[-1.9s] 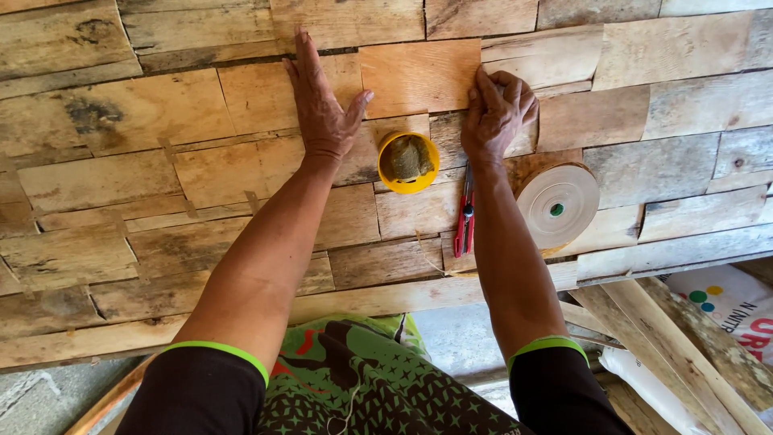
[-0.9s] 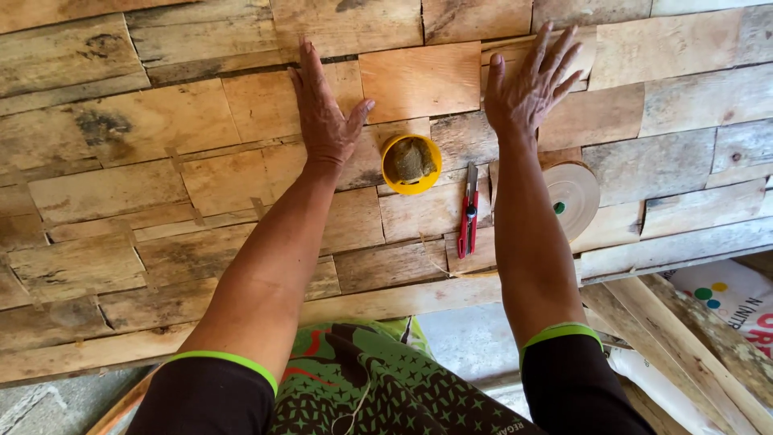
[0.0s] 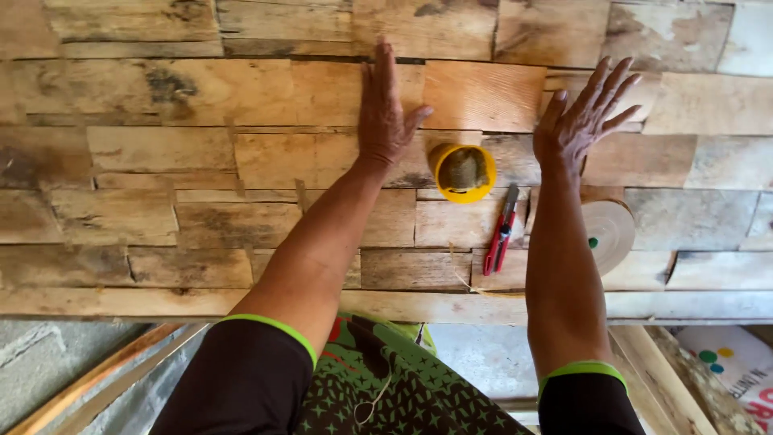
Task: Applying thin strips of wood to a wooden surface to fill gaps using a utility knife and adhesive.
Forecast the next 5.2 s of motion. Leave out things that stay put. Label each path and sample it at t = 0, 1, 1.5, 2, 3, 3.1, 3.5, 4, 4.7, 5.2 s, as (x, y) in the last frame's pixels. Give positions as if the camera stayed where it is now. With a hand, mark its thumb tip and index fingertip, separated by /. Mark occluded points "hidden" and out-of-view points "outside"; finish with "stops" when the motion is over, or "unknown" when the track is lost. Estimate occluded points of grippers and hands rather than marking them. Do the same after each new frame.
short strip of brown adhesive tape: hidden (295, 212) (292, 254) (300, 264) (327, 207) (330, 195) (325, 151) (318, 128) stops
left hand: (436, 108)/(385, 47) (280, 221)/(296, 202) (238, 266)/(285, 246) (260, 284)/(290, 262) (333, 224)/(326, 189) (335, 203)/(333, 182) (328, 154)/(330, 158) (315, 131)/(324, 144) (315, 135)/(316, 144) (318, 137)/(319, 154)
right hand: (567, 84)/(614, 57) (399, 247)/(396, 239) (325, 264)/(314, 246) (323, 263)/(320, 264) (333, 199)/(336, 200) (327, 188)/(331, 188) (325, 148)/(322, 142) (320, 117)/(318, 112) (322, 112)/(330, 105) (320, 124)/(330, 101)

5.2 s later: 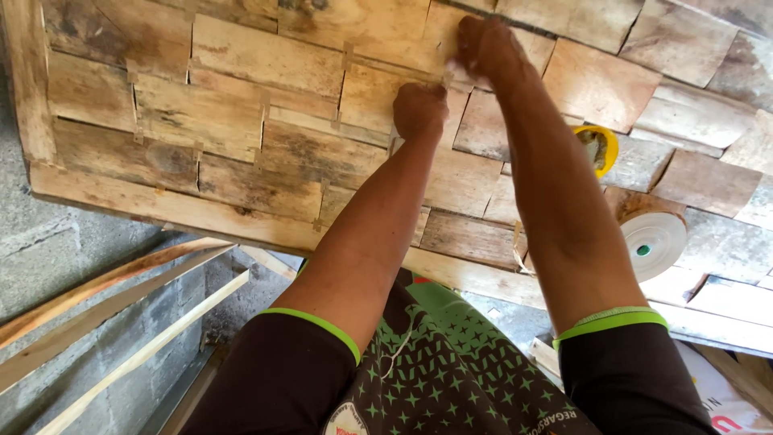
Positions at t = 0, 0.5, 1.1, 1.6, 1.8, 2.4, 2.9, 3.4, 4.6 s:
red utility knife: (561, 244) (561, 244) (561, 244) (582, 215) (568, 230) (467, 106) (464, 103) (459, 121) hidden
short strip of brown adhesive tape: (446, 77) (440, 75) (442, 75) (446, 78) (440, 76) (433, 83) (431, 82) (433, 94) (419, 173)
left hand: (443, 82)/(435, 101) (438, 81)/(436, 99) (447, 68)/(438, 97) (448, 80)/(439, 96) (440, 82)/(437, 89) (426, 81)/(432, 86) (429, 77)/(431, 82) (427, 82)/(430, 88) (413, 176)/(423, 170)
right hand: (448, 69)/(465, 48) (447, 73)/(460, 44) (505, 193)/(512, 190) (559, 215)/(584, 218) (554, 226)/(567, 228) (469, 119)/(474, 102) (462, 110)/(467, 98) (459, 126)/(460, 110) (429, 176)/(428, 172)

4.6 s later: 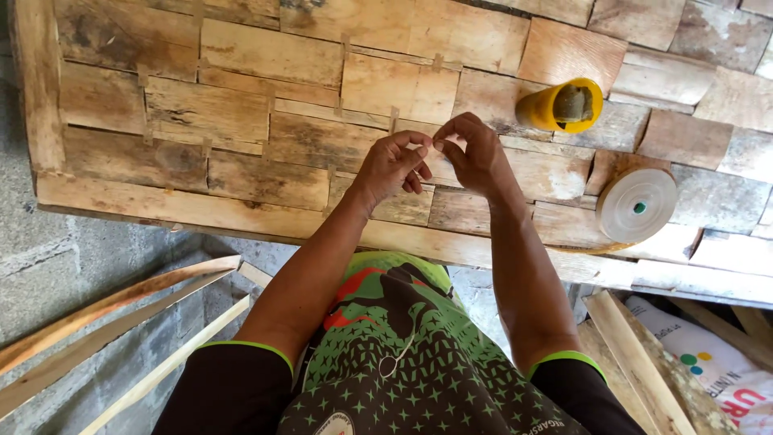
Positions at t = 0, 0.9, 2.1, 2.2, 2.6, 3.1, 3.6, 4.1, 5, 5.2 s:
red utility knife: hidden (505, 191) (484, 186) (480, 185) (473, 150) (435, 70) (429, 70) (420, 62) (427, 74) (425, 73)
short strip of brown adhesive tape: (430, 144) (430, 144) outside outside outside outside outside outside stops
left hand: (425, 147)/(433, 144) (425, 154)/(425, 146) (365, 46)/outside (367, 37)/outside (399, 38)/outside (412, 37)/outside (414, 40)/outside (411, 42)/outside stops
right hand: (440, 143)/(439, 140) (433, 145)/(434, 135) (494, 195)/(500, 181) (492, 199)/(499, 185) (471, 168)/(488, 157) (437, 102)/(446, 71) (429, 98)/(438, 70) (417, 109)/(430, 71) (431, 97)/(429, 80) (434, 114)/(435, 86)

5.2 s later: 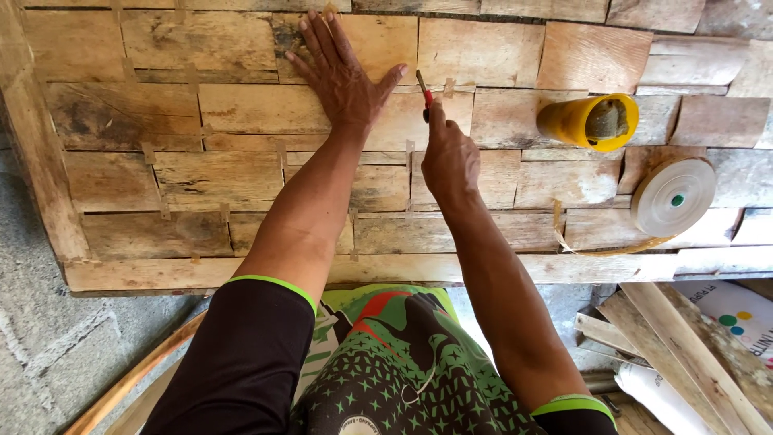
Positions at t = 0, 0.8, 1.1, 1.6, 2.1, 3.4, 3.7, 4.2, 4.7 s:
red utility knife: (428, 100) (428, 115) (446, 99) (474, 165) (468, 199) (450, 195) stops
short strip of brown adhesive tape: (329, 10) (329, 13) (329, 10) (330, 11) hidden (412, 115) (441, 69) outside (457, 6)
left hand: (404, 67)/(325, 11) (404, 63)/(324, 15) (403, 63)/(323, 14) (405, 62)/(327, 14) (402, 58)/(325, 12) (378, 98)/(399, 82) (340, 57)/(351, 49) outside outside
right hand: (441, 138)/(438, 109) (432, 134)/(439, 104) (448, 124)/(455, 94) (488, 181)/(485, 177) (484, 205)/(488, 188) (421, 117)/(426, 114) (447, 74)/(452, 71) outside (436, 65)/(459, 4)

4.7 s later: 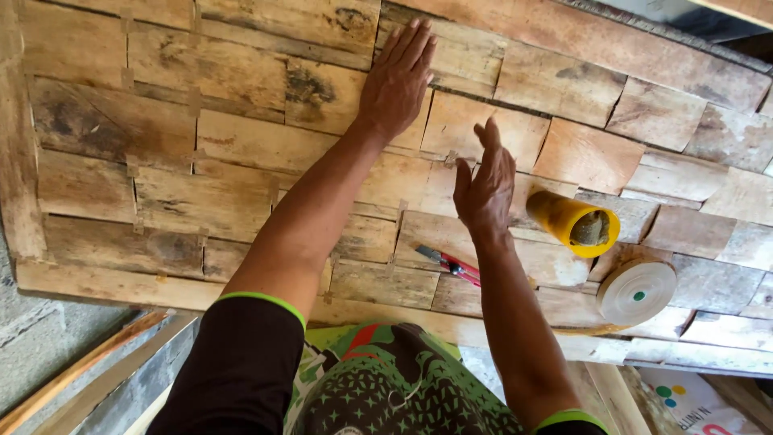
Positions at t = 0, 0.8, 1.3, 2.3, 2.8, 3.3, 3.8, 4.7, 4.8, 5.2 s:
short strip of brown adhesive tape: (493, 115) (482, 28) (479, 31) (480, 25) (492, 28) (535, 46) (538, 45) (478, 49) (473, 50) (465, 51)
left hand: (432, 70)/(434, 30) (425, 78)/(429, 41) (410, 73)/(429, 40) (418, 50)/(425, 30) (409, 58)/(426, 33) (425, 76)/(429, 40) (422, 77)/(428, 39) (415, 106)/(418, 67) (421, 117)/(417, 76) (424, 146)/(424, 113)
right hand: (461, 156)/(496, 119) (459, 84)/(485, 27) (462, 82)/(484, 32) (467, 78)/(482, 24) (464, 78)/(489, 28) (479, 87)/(535, 48) (486, 83)/(536, 44) (463, 90)/(479, 50) (463, 89)/(477, 49) (456, 92)/(468, 52)

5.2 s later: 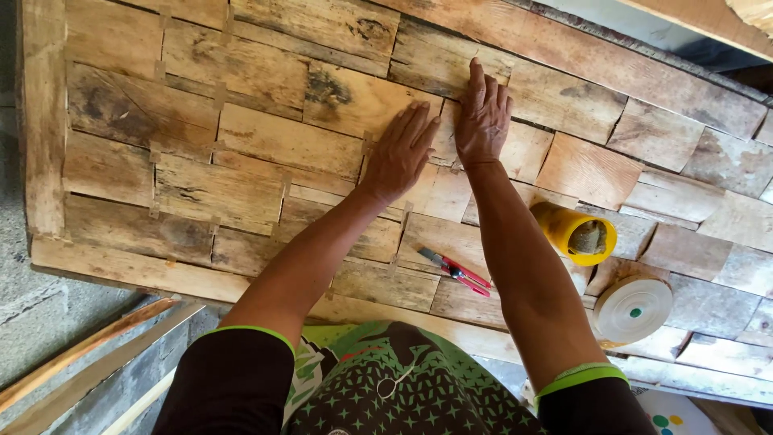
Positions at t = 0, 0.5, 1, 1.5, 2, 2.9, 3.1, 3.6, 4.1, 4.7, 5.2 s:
short strip of brown adhesive tape: (476, 58) (469, 63) (464, 70) (466, 72) (488, 48) (449, 115) (442, 106) (444, 98) (442, 97) (445, 96) (444, 89)
left hand: (432, 146)/(434, 114) (447, 138)/(436, 90) (445, 139)/(435, 89) (444, 142)/(436, 90) (445, 137)/(437, 88) (443, 130)/(435, 85) (442, 130)/(430, 80) (441, 128)/(435, 101) (440, 128)/(439, 96) stops
right hand: (464, 97)/(479, 58) (464, 94)/(474, 61) (456, 101)/(466, 70) (449, 109)/(468, 73) (460, 89)/(489, 49) (457, 113)/(455, 109) (452, 108)/(446, 106) (455, 92)/(449, 97) (451, 95)/(447, 96) (461, 91)/(449, 83) (453, 80)/(487, 54)

